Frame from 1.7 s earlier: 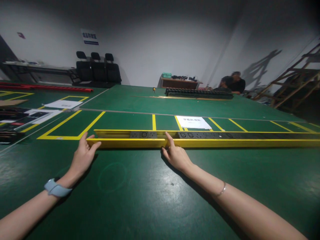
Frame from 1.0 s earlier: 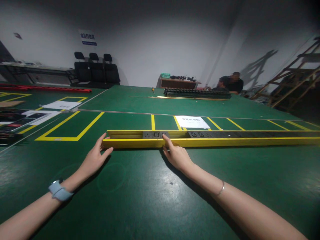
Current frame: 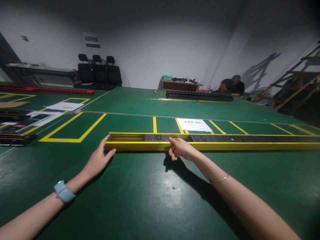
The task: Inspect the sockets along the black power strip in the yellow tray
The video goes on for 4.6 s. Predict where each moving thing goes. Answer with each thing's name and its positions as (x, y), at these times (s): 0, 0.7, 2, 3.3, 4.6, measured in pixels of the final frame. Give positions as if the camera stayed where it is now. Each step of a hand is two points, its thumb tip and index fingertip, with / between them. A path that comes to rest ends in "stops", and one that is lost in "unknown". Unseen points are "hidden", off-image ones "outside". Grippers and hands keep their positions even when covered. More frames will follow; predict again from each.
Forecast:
right hand: (170, 139)/(167, 147) (171, 138)/(169, 148) (160, 150)/(164, 137) (158, 149)/(159, 137) (162, 150)/(166, 141)

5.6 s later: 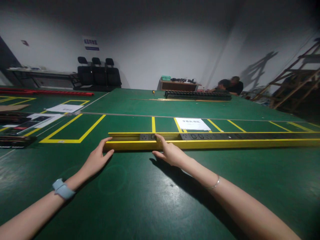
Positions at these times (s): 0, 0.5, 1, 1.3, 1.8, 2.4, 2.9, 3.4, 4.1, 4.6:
long yellow tray: (211, 142) (211, 142) (211, 142) (211, 142) (212, 141) (223, 143) (223, 143) (224, 143) (223, 143) (219, 143)
black rectangular-outlet socket module: (154, 137) (159, 136) (162, 136) (176, 137) (178, 136) (191, 137) stops
dark three-pin socket module: (145, 137) (145, 137) (145, 137) (145, 137) (145, 137) (158, 138) (162, 138) (172, 138) (183, 137) (183, 138)
left hand: (114, 149)/(111, 139) (114, 149)/(111, 139) (114, 149)/(111, 138) (114, 149)/(111, 138) (114, 152)/(106, 139) (119, 160)/(120, 142) (120, 155)/(121, 143) (120, 155)/(120, 143) (120, 155)/(121, 143) (115, 149)/(116, 139)
right hand: (155, 152)/(158, 135) (157, 149)/(158, 137) (158, 149)/(158, 141) (164, 146)/(170, 140) (160, 148)/(166, 135) (153, 154)/(151, 139) (155, 152)/(156, 142) (161, 151)/(166, 142) (169, 147)/(177, 143) (168, 150)/(176, 144)

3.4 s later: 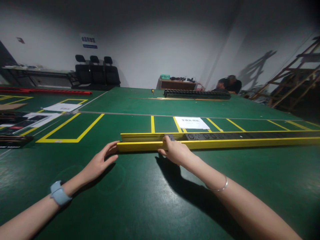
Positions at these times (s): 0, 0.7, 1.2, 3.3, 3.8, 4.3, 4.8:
long yellow tray: (223, 141) (222, 142) (215, 141) stops
dark three-pin socket module: (171, 137) (182, 136) stops
black smartphone: (26, 123) (26, 123) (26, 123) hidden hidden (42, 120) (42, 120)
left hand: (118, 155)/(119, 142) (118, 154)/(120, 142) (113, 148)/(115, 139) unknown
right hand: (160, 150)/(166, 141) (168, 146)/(177, 142) (167, 149)/(175, 143) (152, 170)/(156, 174) stops

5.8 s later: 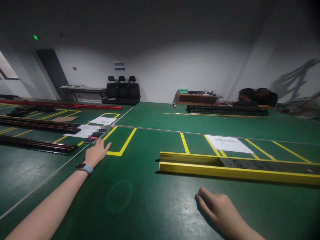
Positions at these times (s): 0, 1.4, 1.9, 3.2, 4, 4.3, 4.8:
left hand: (110, 143)/(104, 142) (108, 144)/(104, 144) (108, 144)/(104, 144) (99, 141)/(88, 137) (96, 142)/(88, 140) stops

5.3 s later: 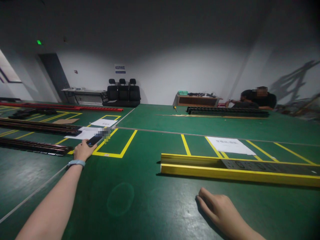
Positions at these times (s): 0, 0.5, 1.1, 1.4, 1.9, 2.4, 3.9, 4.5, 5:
black smartphone: (97, 138) (102, 134) (96, 139) (95, 139) (97, 138) (97, 139) (98, 138) (98, 138) (100, 136)
left hand: (97, 143)/(87, 141) (109, 139)/(100, 131) (97, 144)/(78, 142) (97, 146)/(82, 144) (95, 146)/(84, 147) (95, 146)/(84, 147) (98, 145)/(90, 143) (98, 145)/(88, 143) (103, 143)/(92, 137)

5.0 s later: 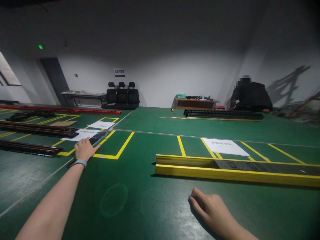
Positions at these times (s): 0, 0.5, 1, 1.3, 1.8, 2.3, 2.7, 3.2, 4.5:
long yellow tray: (267, 175) (267, 175) (267, 175) (267, 175) (267, 175) (267, 175) (267, 175) (272, 174) (215, 173)
black smartphone: (97, 137) (99, 135) (94, 138) (88, 139) (84, 137) stops
left hand: (99, 145)/(89, 138) (103, 139)/(88, 133) (94, 141)/(76, 138) (88, 140)/(73, 139) (169, 170)/(175, 162) (201, 190)/(205, 178) (192, 182)/(200, 171) (194, 175)/(192, 168) (132, 160)/(128, 164)
right hand: (191, 198)/(193, 204) (190, 197)/(194, 205) (190, 198)/(193, 205) (190, 198)/(194, 205) (191, 198)/(193, 203) (210, 193)/(211, 198) (248, 169)/(246, 166) (248, 174)/(244, 165) (252, 178)/(242, 170)

